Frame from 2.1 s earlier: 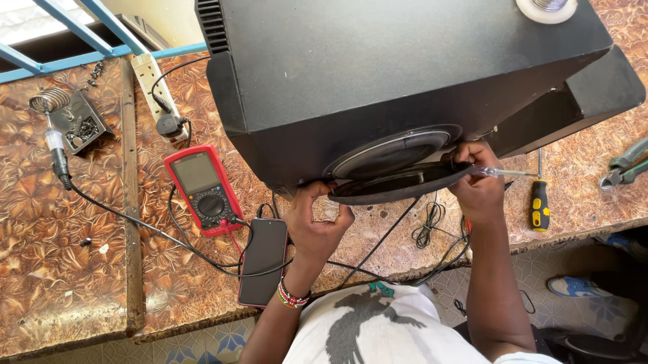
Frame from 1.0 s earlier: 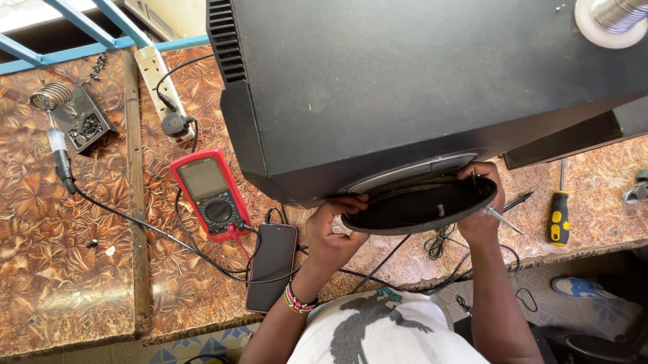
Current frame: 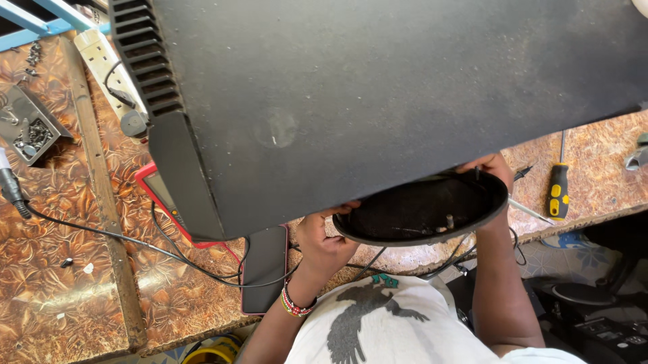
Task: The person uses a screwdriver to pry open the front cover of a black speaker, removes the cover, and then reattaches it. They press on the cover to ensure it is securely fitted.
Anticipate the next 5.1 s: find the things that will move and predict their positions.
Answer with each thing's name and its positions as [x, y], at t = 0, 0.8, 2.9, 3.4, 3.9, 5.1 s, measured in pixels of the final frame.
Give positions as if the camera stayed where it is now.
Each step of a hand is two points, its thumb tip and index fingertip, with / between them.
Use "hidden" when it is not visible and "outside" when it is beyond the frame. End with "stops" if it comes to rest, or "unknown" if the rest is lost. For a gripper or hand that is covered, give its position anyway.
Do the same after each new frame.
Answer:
round black speaker cover: [420, 209] [414, 207] hidden hidden [364, 200] [391, 193]
clear-handled tester screwdriver: [526, 210] [470, 193] [466, 216] [458, 193] [424, 223] [484, 229]
left hand: [352, 212]/[348, 213] [357, 236]/[354, 222] unknown
right hand: [447, 173]/[461, 163] [469, 192]/[478, 185] [474, 229]/[469, 213] [464, 201]/[461, 190] [430, 236]/[430, 221] [455, 201]/[471, 187]

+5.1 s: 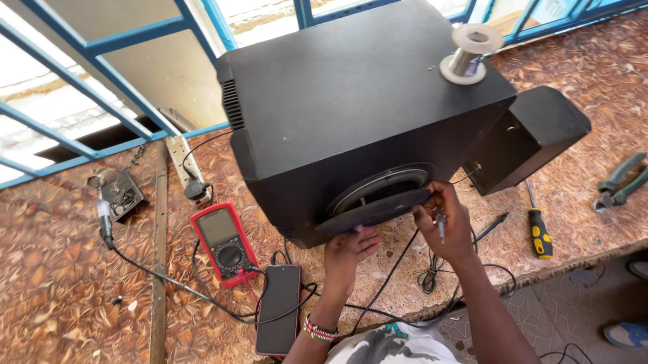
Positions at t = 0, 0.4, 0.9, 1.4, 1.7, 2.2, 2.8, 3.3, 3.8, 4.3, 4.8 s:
round black speaker cover: [373, 211] [365, 215] [354, 220] [353, 221] [348, 223] [346, 223] [338, 226] [330, 231] [339, 224] [342, 221] [346, 221]
clear-handled tester screwdriver: [441, 226] [440, 222] [412, 216] [403, 214] [398, 216] [445, 199] [455, 201] [445, 202] [436, 199] [422, 199] [409, 202]
left hand: [362, 229]/[369, 229] [360, 227]/[376, 225] [362, 228]/[377, 222] [362, 226]/[375, 230] [363, 225]/[374, 231] [340, 261]/[347, 255] [306, 246]/[304, 231] [295, 252]/[288, 242] [351, 230]/[331, 217] [347, 225]/[333, 219] [350, 224]/[345, 216]
right hand: [416, 207]/[424, 195] [418, 213]/[421, 209] [423, 222]/[421, 217] [414, 214]/[405, 208] [412, 219]/[403, 214] [450, 207]/[450, 203] [465, 213]/[471, 205] [457, 207]/[469, 203] [449, 205]/[464, 200] [438, 202]/[437, 200] [421, 200]/[420, 203]

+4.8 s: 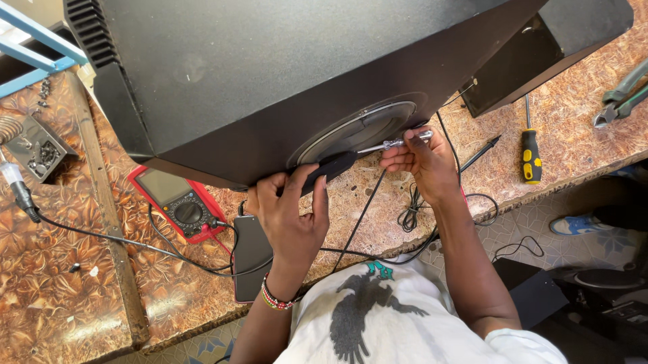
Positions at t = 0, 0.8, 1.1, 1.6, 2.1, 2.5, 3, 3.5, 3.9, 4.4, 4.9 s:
round black speaker cover: [316, 175] [319, 177] [334, 204] [343, 219] stops
clear-handled tester screwdriver: [395, 143] [399, 167] [419, 163] [366, 194] [354, 195] stops
left hand: [321, 178]/[314, 169] [325, 184]/[325, 173] [353, 230]/[356, 218] [363, 258]/[358, 233] [337, 158]/[182, 159] [350, 150]/[191, 163] [349, 151]/[202, 165] [341, 153]/[199, 164] [338, 149]/[196, 160] [332, 152]/[193, 158] [332, 157]/[210, 166]
right hand: [409, 133]/[408, 136] [419, 165]/[407, 162] [436, 156]/[430, 159] [381, 194]/[377, 180] [380, 123]/[485, 76] [376, 116]/[478, 77] [391, 110]/[475, 85] [397, 109]/[471, 84] [400, 108]/[457, 83] [402, 104]/[467, 77] [393, 118]/[473, 89]

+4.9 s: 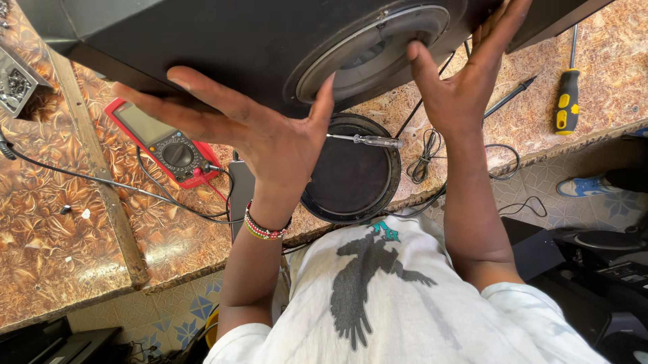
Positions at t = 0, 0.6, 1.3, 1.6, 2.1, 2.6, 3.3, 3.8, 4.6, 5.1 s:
left hand: [339, 80]/[176, 75] [332, 87]/[177, 74] [336, 86]/[179, 72] [335, 85]/[178, 72] [333, 87]/[179, 81] [333, 93]/[179, 81] [332, 95]/[182, 84] stops
right hand: [415, 40]/outside [409, 42]/outside [354, 131]/[361, 95] [368, 105]/[367, 86] [370, 97]/[373, 96] [369, 99]/[371, 99] [385, 91]/[374, 78] [384, 89]/[384, 94] [380, 83]/[367, 112] [397, 94]/[390, 74]

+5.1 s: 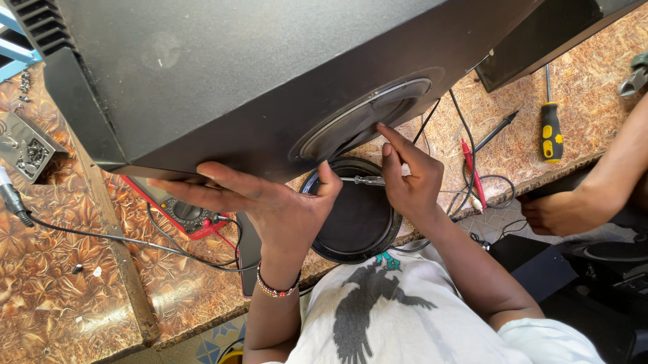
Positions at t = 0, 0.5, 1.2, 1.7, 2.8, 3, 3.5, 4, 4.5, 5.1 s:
left hand: [327, 156]/[202, 165] [328, 156]/[204, 164] [337, 158]/[201, 169] [339, 140]/[203, 162] [344, 132]/[204, 165] [338, 137]/[204, 166] [338, 141]/[206, 164] [336, 142]/[205, 163] [332, 140]/[206, 164] [342, 131]/[206, 157]
right hand: [389, 146]/[381, 128] [414, 124]/[401, 108] [371, 169]/[369, 140] [355, 193]/[354, 144] [339, 195]/[348, 145] [356, 178]/[370, 131] [369, 154]/[383, 107] [377, 159]/[385, 108] [390, 151]/[407, 104] [379, 151]/[395, 104]

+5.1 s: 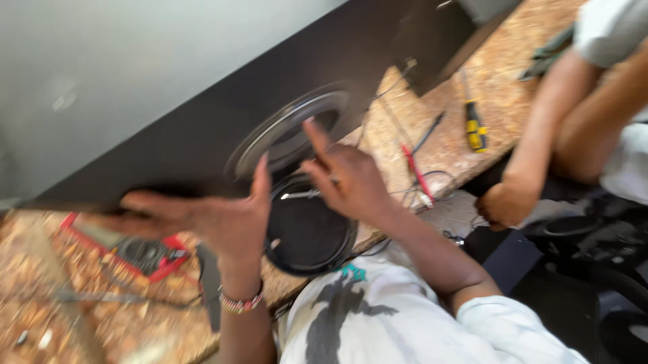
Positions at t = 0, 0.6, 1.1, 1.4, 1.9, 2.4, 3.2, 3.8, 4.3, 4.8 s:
left hand: [267, 156]/[124, 200] [258, 164]/[120, 205] [263, 166]/[123, 204] [262, 168]/[122, 204] [266, 169]/[124, 204] [259, 172]/[125, 206] [264, 173]/[130, 207] [264, 176]/[128, 206] [262, 169]/[132, 205] [249, 188]/[133, 204]
right hand: [305, 169]/[308, 125] [292, 187]/[323, 122] [282, 211]/[280, 157] [288, 210]/[281, 166] [295, 217]/[285, 169] [296, 225]/[285, 173] [297, 226]/[286, 176] [297, 225]/[285, 175] [298, 222]/[280, 202] [281, 251]/[269, 211]

